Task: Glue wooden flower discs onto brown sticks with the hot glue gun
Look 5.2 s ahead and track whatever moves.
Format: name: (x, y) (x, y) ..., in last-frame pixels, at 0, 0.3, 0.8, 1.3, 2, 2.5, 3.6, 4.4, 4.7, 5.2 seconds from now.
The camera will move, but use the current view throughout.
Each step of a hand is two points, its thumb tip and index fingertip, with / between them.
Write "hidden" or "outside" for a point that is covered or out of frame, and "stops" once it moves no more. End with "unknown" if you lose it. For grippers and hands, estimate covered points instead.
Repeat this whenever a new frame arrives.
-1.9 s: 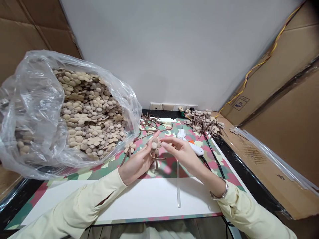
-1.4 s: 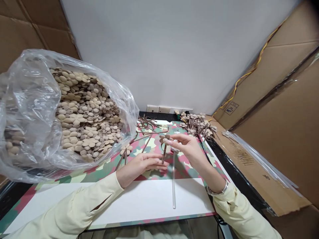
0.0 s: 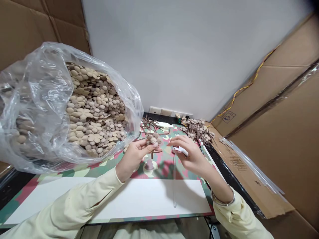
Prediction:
white hot glue gun: (178, 150) (178, 150) (178, 150) (178, 150) (178, 150) (178, 150) (178, 150) (186, 141) (196, 138) (181, 149)
wooden flower with brown stems: (154, 139) (152, 138) (152, 137) (173, 135) hidden hidden hidden hidden hidden hidden
left hand: (159, 144)/(161, 145) (156, 141)/(158, 141) (157, 142)/(159, 144) (166, 160)/(168, 162) (164, 160)/(162, 165) (154, 150)/(149, 161) (101, 127)/(98, 131) (150, 136)/(147, 139) (149, 140)/(148, 145) (151, 142)/(150, 146)
right hand: (177, 151)/(167, 149) (182, 143)/(175, 138) (170, 146)/(167, 145) (177, 138)/(174, 139) (190, 111)/(188, 109) (150, 129)/(148, 128) (177, 128)/(172, 125) (189, 149)/(186, 144) (193, 150)/(189, 155) (180, 162)/(185, 172)

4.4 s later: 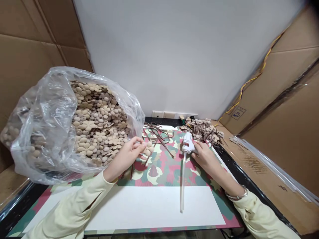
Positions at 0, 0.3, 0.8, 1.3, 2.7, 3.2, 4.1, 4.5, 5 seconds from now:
white hot glue gun: (188, 144) (195, 143) (180, 155) (180, 154) (180, 156) (180, 156) (182, 155) (182, 156) (182, 157)
beige wooden flower disc: (148, 148) (149, 149) (153, 151) (154, 150) (155, 148) stops
left hand: (149, 142)/(147, 145) (149, 146)/(149, 151) (151, 148)/(151, 152) (152, 148)/(152, 153) (152, 148)/(153, 152) (152, 147)/(153, 151) (152, 147)/(152, 152) (152, 147)/(153, 150) (150, 147)/(153, 149)
right hand: (194, 152)/(190, 146) (196, 154)/(193, 159) (182, 167)/(189, 178) (182, 167)/(189, 176) (182, 167)/(190, 177) (182, 168)/(190, 177) (183, 166)/(188, 175) (183, 167)/(189, 177) (183, 168)/(189, 178)

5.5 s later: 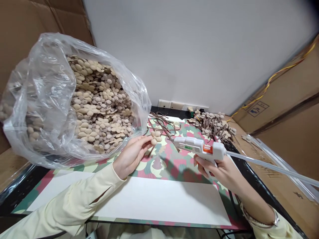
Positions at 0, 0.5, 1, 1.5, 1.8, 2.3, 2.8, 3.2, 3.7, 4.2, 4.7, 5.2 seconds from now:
beige wooden flower disc: (157, 136) (146, 126) (146, 125) (144, 123) (151, 127) (176, 164) (179, 164) (167, 143) (170, 142) (162, 133) (167, 139) (169, 140)
thin brown stick: (168, 136) (168, 136) (162, 134) (159, 136) (166, 139) (182, 164) (184, 162) (185, 162) (179, 165) (170, 155) (173, 164) (176, 168)
left hand: (154, 137)/(157, 139) (142, 128)/(144, 128) (142, 129)/(143, 128) (140, 127)/(141, 126) (147, 129)/(147, 130) (174, 159)/(175, 163) (177, 161)/(177, 167) (165, 145)/(164, 144) (164, 143)/(167, 144) (156, 135)/(161, 136) (162, 139)/(163, 141) (165, 142)/(164, 143)
right hand: (199, 159)/(203, 172) (202, 155)/(204, 145) (167, 139)/(174, 145) (165, 137)/(171, 139) (172, 138)/(175, 141) (170, 150)/(170, 150) (169, 149)/(169, 148) (172, 144)/(172, 142) (165, 148)/(173, 143) (167, 156)/(170, 150) (167, 165)/(165, 158) (167, 153)/(162, 157)

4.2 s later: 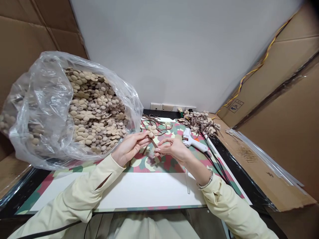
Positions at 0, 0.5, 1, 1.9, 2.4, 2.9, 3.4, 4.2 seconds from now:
beige wooden flower disc: (153, 131) (157, 136) (158, 137) (158, 141) (158, 142) (158, 140) (153, 137) (155, 139)
thin brown stick: (155, 144) (156, 149) (158, 151) (156, 151) (156, 152) (157, 152) (157, 149) (157, 148)
left hand: (148, 134)/(152, 134) (153, 136)/(154, 138) (155, 138)/(155, 139) (156, 138)/(156, 140) (157, 139)/(157, 141) (156, 138)/(156, 140) (153, 137)/(149, 139) (154, 139)/(155, 135)
right hand: (157, 150)/(160, 145) (157, 157)/(156, 152) (157, 147)/(154, 152) (155, 155)/(156, 150) (156, 157)/(157, 157) (155, 152)/(155, 157) (159, 152)/(159, 159) (158, 151)/(160, 159)

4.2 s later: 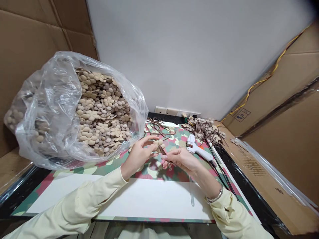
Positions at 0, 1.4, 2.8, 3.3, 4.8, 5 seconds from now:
beige wooden flower disc: (160, 144) (162, 143) (160, 143) (162, 145) (170, 140) (171, 138)
left hand: (160, 144)/(161, 140) (162, 145)/(162, 143) (161, 145)/(160, 140) (162, 146)/(160, 138) (173, 162)/(173, 163) (174, 165)/(172, 168)
right hand: (164, 157)/(165, 166) (164, 156)/(164, 163) (167, 153)/(164, 157) (167, 151)/(163, 153) (176, 140)/(172, 140) (177, 139)/(173, 138)

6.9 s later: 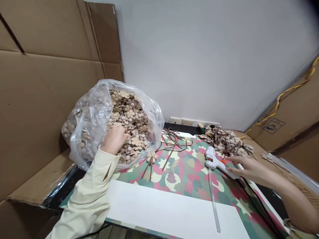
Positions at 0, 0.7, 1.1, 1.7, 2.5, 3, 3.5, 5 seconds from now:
white hot glue gun: (215, 161) (220, 154) (214, 163) (206, 163) (207, 164) (208, 165) stops
beige wooden flower disc: hidden (144, 137) (170, 149) (175, 153) stops
left hand: (130, 134)/(128, 135) (145, 134)/(143, 137) (168, 148)/(168, 151) (173, 152)/(174, 156) (173, 152)/(174, 155) (173, 152)/(173, 154) stops
right hand: (229, 167)/(223, 160) (224, 163)/(223, 156) (213, 173)/(204, 172) (205, 175)/(214, 192) (206, 176)/(213, 192) (207, 177)/(215, 193) (207, 176)/(218, 193) (208, 176)/(214, 189)

